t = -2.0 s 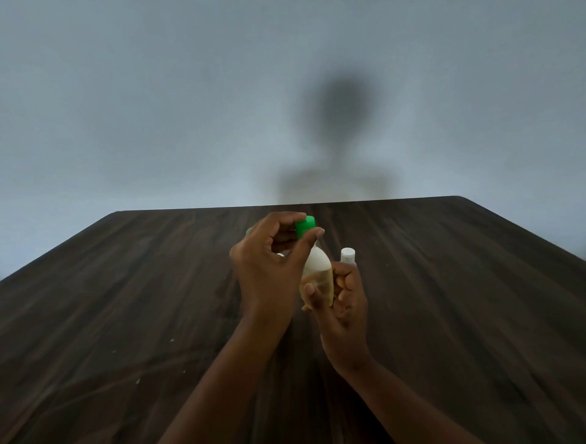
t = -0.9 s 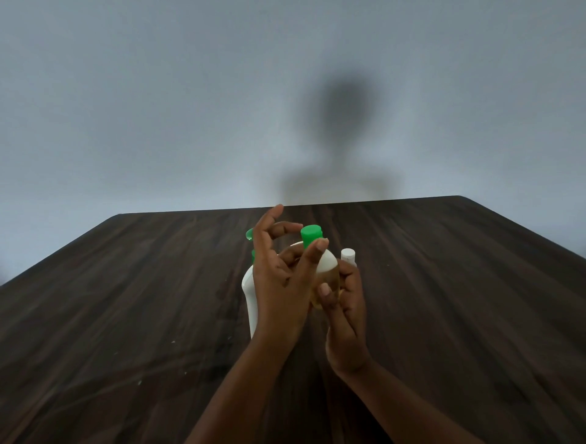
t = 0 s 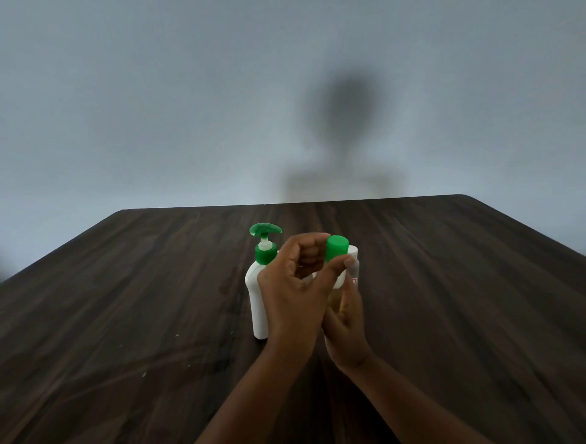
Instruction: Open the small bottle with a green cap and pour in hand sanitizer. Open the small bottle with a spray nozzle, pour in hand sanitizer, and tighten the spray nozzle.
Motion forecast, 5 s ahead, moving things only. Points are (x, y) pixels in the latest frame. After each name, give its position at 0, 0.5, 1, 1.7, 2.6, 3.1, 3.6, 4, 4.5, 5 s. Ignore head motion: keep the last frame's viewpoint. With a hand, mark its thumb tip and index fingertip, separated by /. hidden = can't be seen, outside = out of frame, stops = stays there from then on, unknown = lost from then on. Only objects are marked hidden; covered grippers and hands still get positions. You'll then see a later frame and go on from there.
small bottle with green cap: (336, 278) (309, 311) (309, 315) (210, 267) (217, 282) (210, 279) stops
small clear pump bottle: hidden (311, 261) (311, 261) (311, 276) (316, 283) (278, 310) (261, 308) (263, 301) (278, 292) (284, 282)
white pump nozzle: hidden (310, 249) (310, 249) (311, 247) (327, 241) (268, 277) (243, 279) (248, 272) (252, 265) (253, 268)
left hand: (351, 259)/(331, 237) (309, 276)/(324, 265) (318, 294)/(326, 275) (214, 246)/(204, 233) (224, 262)/(206, 245) (248, 278)/(253, 277) (256, 278)/(265, 274) (252, 270)/(264, 270) (249, 269)/(220, 242) (249, 258)/(247, 255)
right hand: (306, 285)/(314, 250) (296, 339)/(282, 335) (293, 338)/(278, 323) (302, 287)/(320, 250) (316, 276)/(325, 258) (273, 319)/(287, 278) (266, 318)/(271, 280) (259, 315)/(275, 276) (277, 301)/(282, 262) (282, 292)/(295, 260)

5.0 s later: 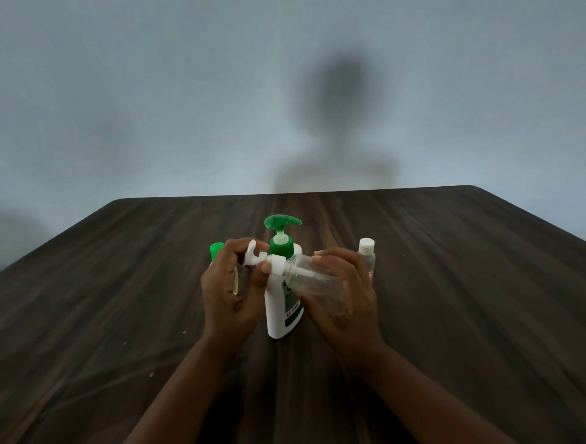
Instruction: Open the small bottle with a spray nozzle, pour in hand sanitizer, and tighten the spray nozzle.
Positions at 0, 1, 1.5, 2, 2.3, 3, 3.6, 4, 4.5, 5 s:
small clear pump bottle: (316, 280) (304, 279) (314, 272) (336, 260) (332, 264) (333, 260) (328, 251) (335, 251) (325, 251) (330, 249)
white pump nozzle: (273, 263) (256, 263) (230, 255) (147, 257) (171, 272) (198, 286) (206, 290) stops
left hand: (266, 252)/(263, 248) (242, 248)/(252, 249) (215, 242)/(225, 244) (125, 264)/(129, 259) (155, 276)/(152, 282) (197, 291)/(178, 286) (183, 247)/(177, 235) (285, 210)/(288, 214) (268, 220)/(278, 225) (274, 239)/(281, 219)
right hand: (300, 288)/(315, 254) (324, 277)/(319, 248) (312, 289)/(329, 256) (332, 273)/(353, 251) (327, 274)/(351, 252) (325, 272)/(344, 256) (321, 265)/(341, 242) (327, 263)/(345, 240) (325, 267)/(348, 242) (335, 259)/(358, 234)

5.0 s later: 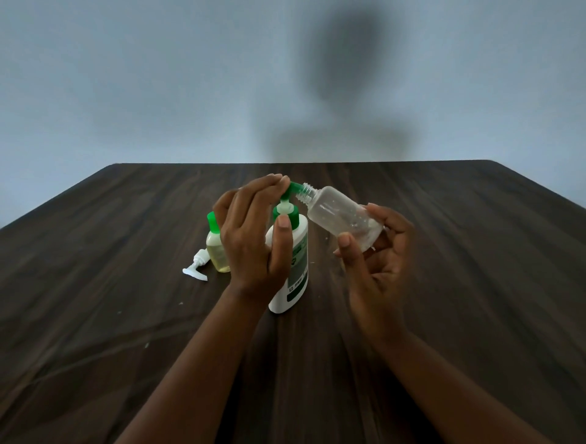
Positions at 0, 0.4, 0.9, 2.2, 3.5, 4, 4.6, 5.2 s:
small clear pump bottle: (342, 218) (342, 225) (339, 220) (337, 223) (336, 229) stops
left hand: (277, 206)/(285, 185) (291, 213)/(287, 190) (293, 213)/(286, 179) (294, 211)/(289, 184) (291, 211)/(290, 195) (293, 212)/(291, 192) (296, 205)/(289, 195) (286, 207)/(290, 197)
right hand: (345, 230)/(373, 203) (340, 242)/(368, 210) (337, 242)/(368, 208) (333, 248)/(363, 217) (335, 249)/(360, 222) stops

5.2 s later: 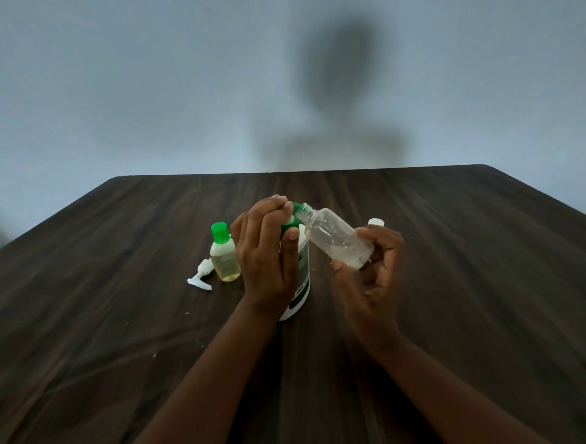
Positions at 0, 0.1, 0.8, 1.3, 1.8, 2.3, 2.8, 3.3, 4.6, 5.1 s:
left hand: (288, 219)/(291, 208) (288, 221)/(290, 205) (299, 226)/(287, 194) (300, 226)/(289, 194) (307, 229)/(291, 192) (277, 226)/(290, 202) (284, 225)/(293, 200) (293, 224)/(292, 205) (288, 221)/(294, 199) (286, 225)/(294, 198)

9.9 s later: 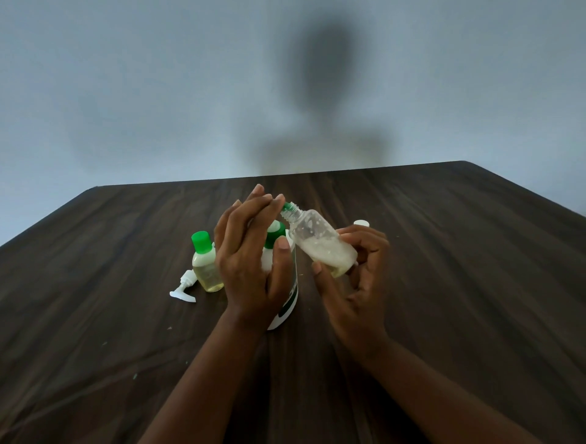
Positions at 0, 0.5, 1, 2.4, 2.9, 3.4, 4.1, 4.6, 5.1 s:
left hand: (274, 227)/(279, 198) (269, 230)/(276, 201) (263, 228)/(278, 205) (277, 233)/(276, 198) (283, 231)/(275, 195) (276, 230)/(280, 209) (252, 174)/(258, 183) (257, 216)/(269, 218) (263, 207)/(269, 222)

